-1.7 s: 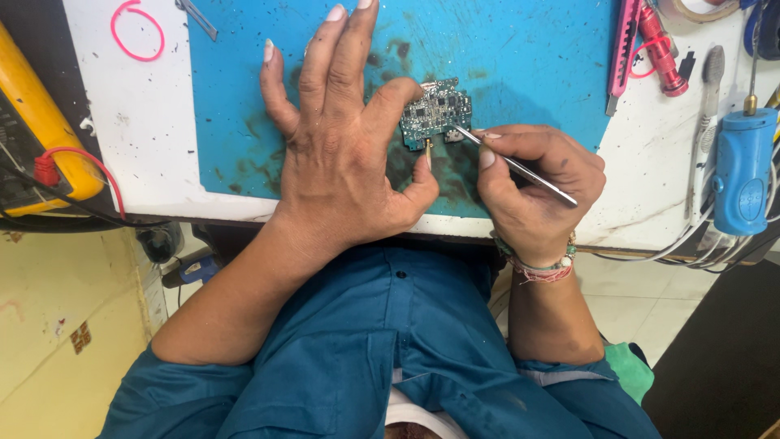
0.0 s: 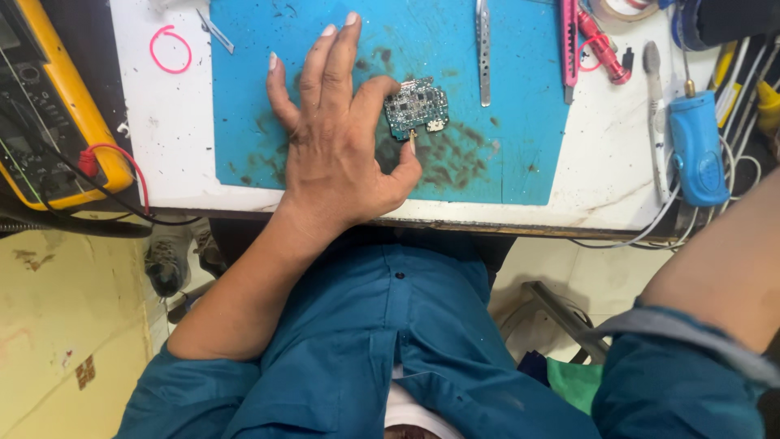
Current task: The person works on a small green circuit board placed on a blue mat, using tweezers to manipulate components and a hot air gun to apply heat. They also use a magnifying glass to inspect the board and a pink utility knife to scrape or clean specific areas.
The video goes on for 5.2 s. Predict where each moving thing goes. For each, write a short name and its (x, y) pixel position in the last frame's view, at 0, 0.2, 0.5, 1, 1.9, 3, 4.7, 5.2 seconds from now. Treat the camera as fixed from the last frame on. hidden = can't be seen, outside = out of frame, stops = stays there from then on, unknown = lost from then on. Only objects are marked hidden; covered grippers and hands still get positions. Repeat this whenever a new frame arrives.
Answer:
green-handled soldering iron: hidden hidden (524, 172) (490, 180) stops

